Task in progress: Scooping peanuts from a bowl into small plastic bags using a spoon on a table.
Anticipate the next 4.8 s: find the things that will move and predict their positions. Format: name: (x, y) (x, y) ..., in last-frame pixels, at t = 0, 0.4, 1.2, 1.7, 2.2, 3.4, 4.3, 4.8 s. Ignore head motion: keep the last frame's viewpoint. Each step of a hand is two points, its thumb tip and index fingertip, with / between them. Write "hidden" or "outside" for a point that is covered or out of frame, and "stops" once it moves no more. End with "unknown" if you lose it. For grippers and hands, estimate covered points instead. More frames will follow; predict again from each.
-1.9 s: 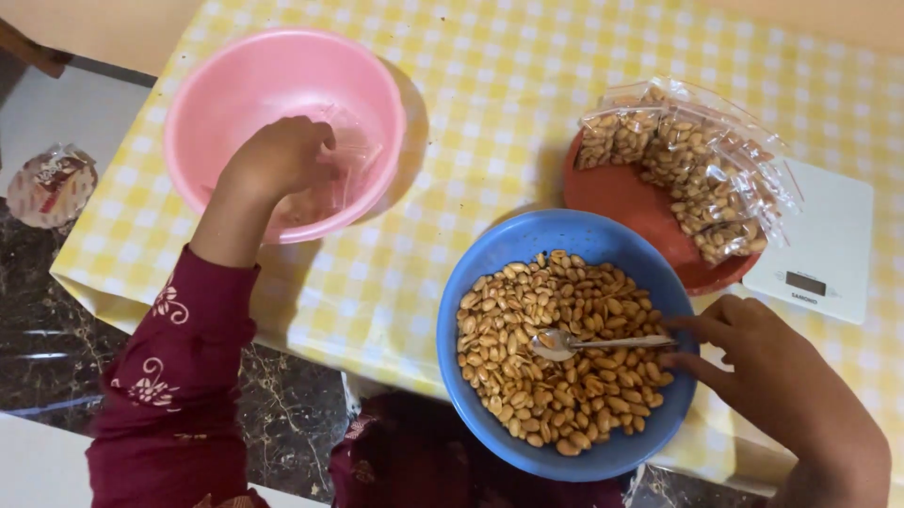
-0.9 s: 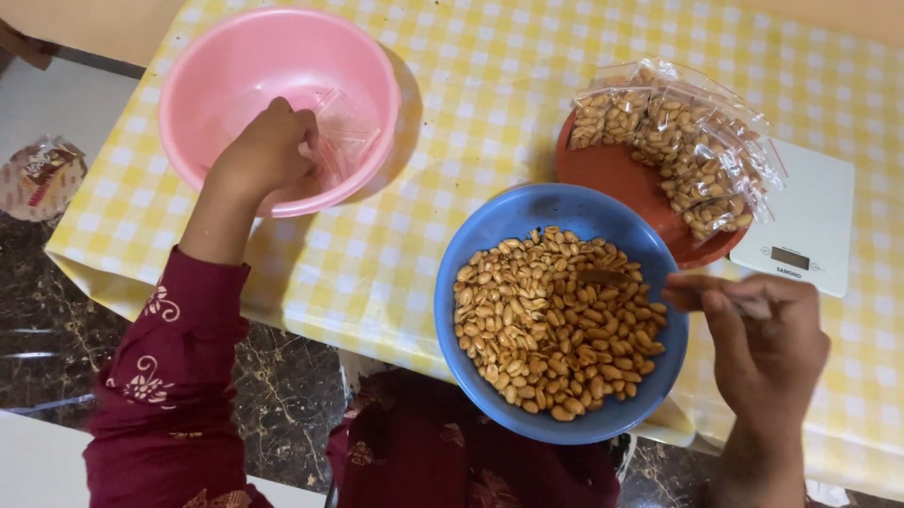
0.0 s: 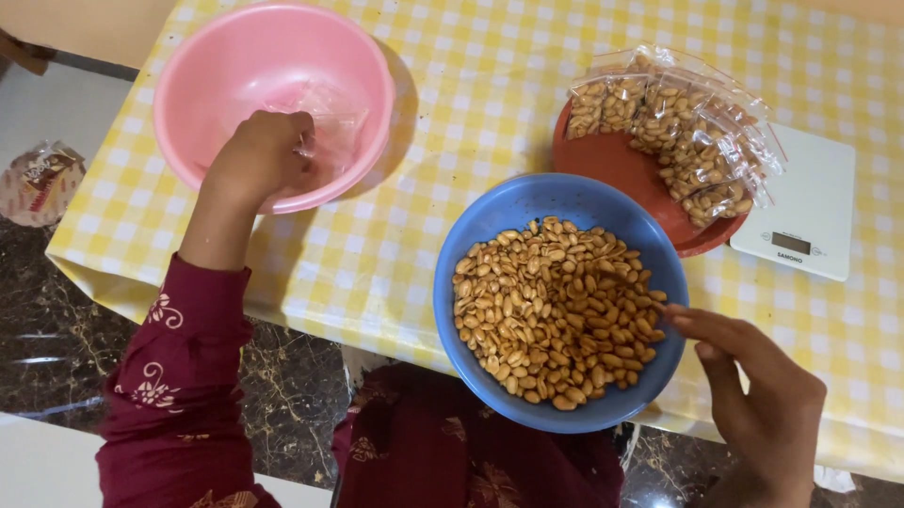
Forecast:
metal spoon: (653, 302) (610, 342) (646, 325) (643, 323) (638, 323) (634, 316) (623, 338) (603, 353)
small clear zip bag: hidden hidden (304, 125) (307, 125) (308, 119) (418, 180) (599, 328) (597, 315)
left hand: (308, 169)/(307, 149) (291, 134)/(301, 121) (304, 118)/(303, 121) (269, 132)/(295, 114) (284, 129)/(291, 116) (452, 185)/(411, 160) (612, 382)/(581, 370) (579, 370)/(593, 358)
right hand: (703, 336)/(677, 324) (643, 363)/(622, 350) (688, 350)/(670, 341) (679, 346)/(662, 335) (677, 346)/(659, 332) (666, 337)/(652, 325) (605, 355)/(612, 361) (588, 369)/(591, 378)

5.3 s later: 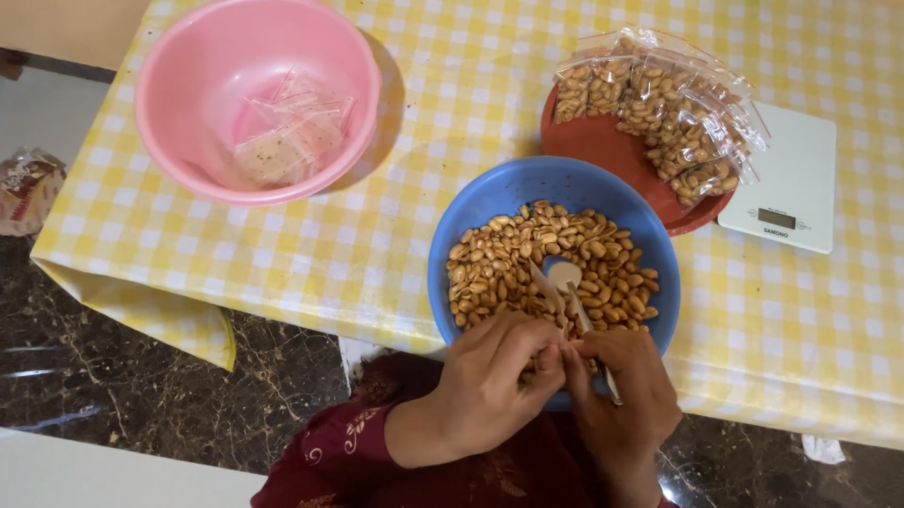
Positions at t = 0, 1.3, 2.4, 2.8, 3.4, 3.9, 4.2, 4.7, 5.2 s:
metal spoon: (585, 325) (677, 375) (634, 353) (602, 370) (638, 353) (628, 351) (612, 359) (665, 324) (610, 302)
small clear zip bag: (551, 301) (545, 326) (556, 348) (553, 368) (574, 340) (556, 349) (541, 355) (507, 325) (498, 284)
left hand: (563, 343)/(557, 343) (579, 348)/(555, 296) (562, 348)/(580, 323) (563, 349)/(575, 343) (539, 335)/(538, 292) (569, 408)/(580, 305) (571, 381)/(569, 321) (541, 338)/(537, 288) (529, 292)/(518, 248)
right hand: (567, 342)/(577, 351) (815, 485)/(782, 459) (723, 380)/(682, 363) (650, 385)/(615, 376) (734, 361)/(690, 357) (713, 341)/(675, 351) (675, 367)/(641, 358) (754, 352)/(723, 342) (629, 306)/(624, 288)

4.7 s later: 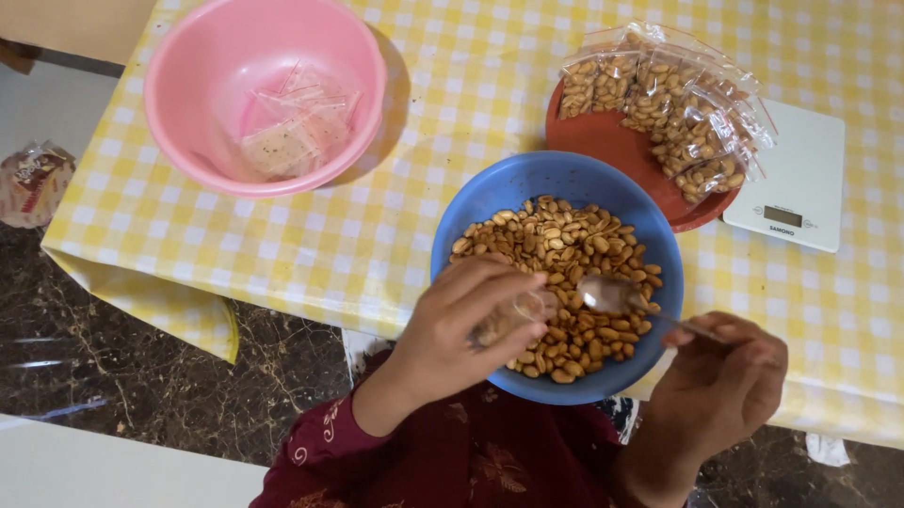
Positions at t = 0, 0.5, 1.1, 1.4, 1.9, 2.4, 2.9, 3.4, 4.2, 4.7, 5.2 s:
metal spoon: (670, 319) (615, 297) (622, 292) (656, 300) (589, 311) (612, 293) (587, 300) (645, 303) (594, 319) (597, 327) (573, 337)
small clear zip bag: (511, 317) (503, 276) (519, 275) (524, 278) (525, 282) (521, 275) (516, 274) (515, 275) (523, 280) (516, 271) (518, 274)
left hand: (545, 331)/(541, 281) (533, 285)/(523, 241) (539, 286)/(542, 243) (544, 289)/(544, 242) (549, 296)/(547, 248) (544, 294)/(528, 232) (541, 294)/(526, 231) (545, 291)/(525, 236) (547, 292)/(540, 244) (539, 281)/(527, 235) (540, 280)/(528, 236)
right hand: (760, 348)/(728, 338) (633, 301)/(629, 284) (670, 293)/(692, 258) (721, 301)/(744, 269) (615, 330)/(605, 310) (640, 300)/(624, 299) (627, 298)/(605, 301) (716, 308)/(684, 305) (637, 362)/(626, 338) (649, 334)/(619, 332) (626, 332)/(601, 335)

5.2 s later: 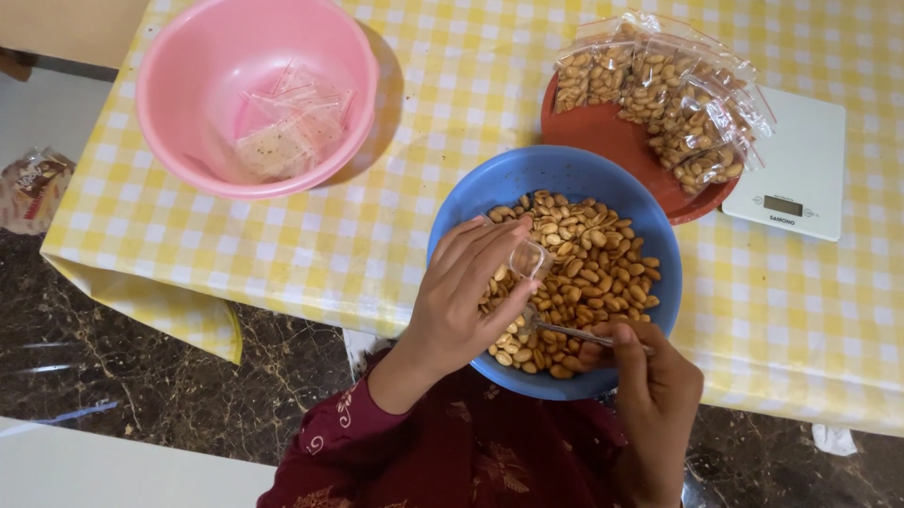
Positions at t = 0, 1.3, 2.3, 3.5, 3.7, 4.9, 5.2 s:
metal spoon: (572, 333) (618, 337) (681, 344) (677, 362) (675, 370) (667, 380) (658, 374)
small clear zip bag: (514, 271) (565, 310) (583, 302) (581, 307) (589, 316) (597, 333) (599, 332)
left hand: (537, 277)/(523, 233) (580, 316)/(580, 277) (560, 312)/(549, 248) (553, 310)/(550, 268) (558, 317)/(557, 275) (564, 325)/(569, 298) (568, 332)/(572, 300)
right hand: (625, 327)/(600, 330) (629, 356)/(615, 334) (711, 370)/(696, 346) (715, 394)/(698, 373) (711, 394)/(691, 378) (710, 428)/(690, 401) (682, 401)/(671, 388)

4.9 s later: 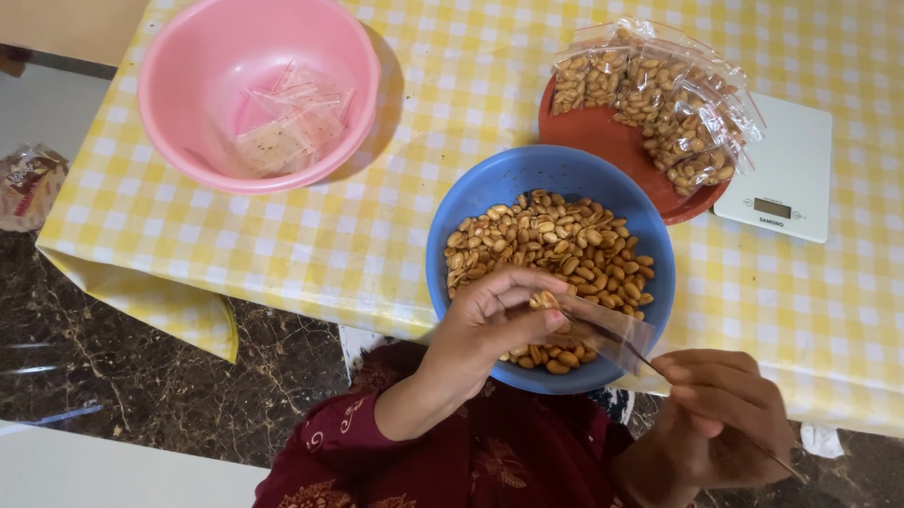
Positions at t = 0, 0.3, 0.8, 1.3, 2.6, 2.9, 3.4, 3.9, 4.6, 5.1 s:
metal spoon: (658, 371) (649, 365) (640, 364) (642, 360) (674, 372) (695, 392) (763, 377) (599, 314) (679, 329) (685, 362)
small clear zip bag: (590, 326) (593, 325) (587, 322) (586, 322) (586, 330) (579, 384) (543, 366) (488, 297) (517, 312) (551, 353)
left hand: (559, 318)/(563, 292) (563, 325)/(566, 295) (549, 310)/(560, 293) (550, 314)/(563, 294) (567, 343)/(572, 305) (548, 366)/(566, 375) (529, 385)/(523, 371) (470, 295)/(487, 259) (518, 305)/(521, 277) (556, 337)/(564, 322)
right hand: (699, 416)/(680, 392) (673, 390)/(662, 380) (665, 391)/(658, 385) (669, 384)/(661, 376) (709, 396)/(695, 384) (741, 409)/(715, 393) (810, 390)/(835, 389) (598, 317)/(627, 310) (705, 319)/(749, 320) (727, 357)/(775, 373)

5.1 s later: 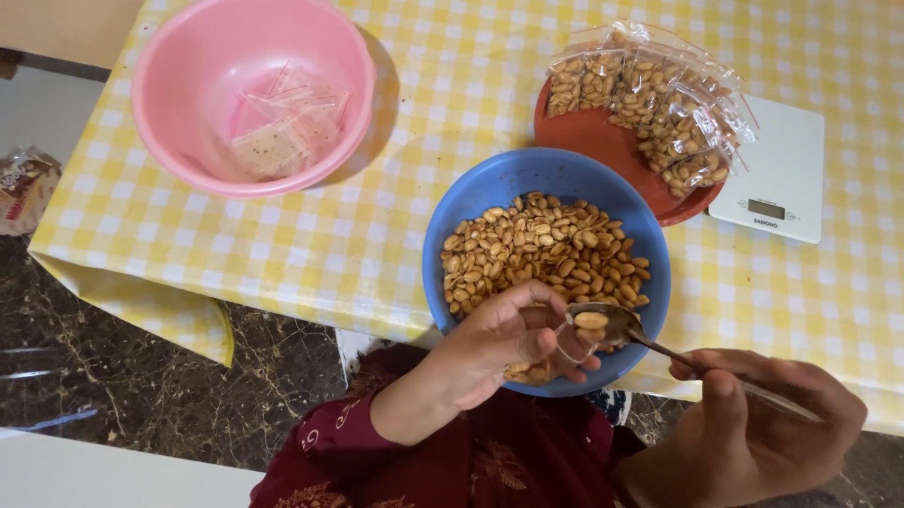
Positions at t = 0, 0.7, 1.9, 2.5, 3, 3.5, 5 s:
metal spoon: (685, 361) (612, 285) (597, 310) (681, 296) (651, 298) (664, 317) (712, 357)
small clear zip bag: (551, 353) (489, 291) (486, 284) (534, 318) (539, 322) (539, 324) (554, 325)
left hand: (556, 337)/(563, 322) (464, 277)/(491, 252) (473, 278)/(482, 251) (535, 301)/(545, 282) (534, 291)/(551, 290) (535, 293)/(562, 301) (562, 337)/(565, 312)
right hand: (726, 356)/(774, 371) (635, 292)/(634, 282) (627, 307)/(647, 279) (736, 296)/(765, 267) (708, 301)/(735, 281) (723, 328)/(749, 319) (767, 455)/(819, 390)

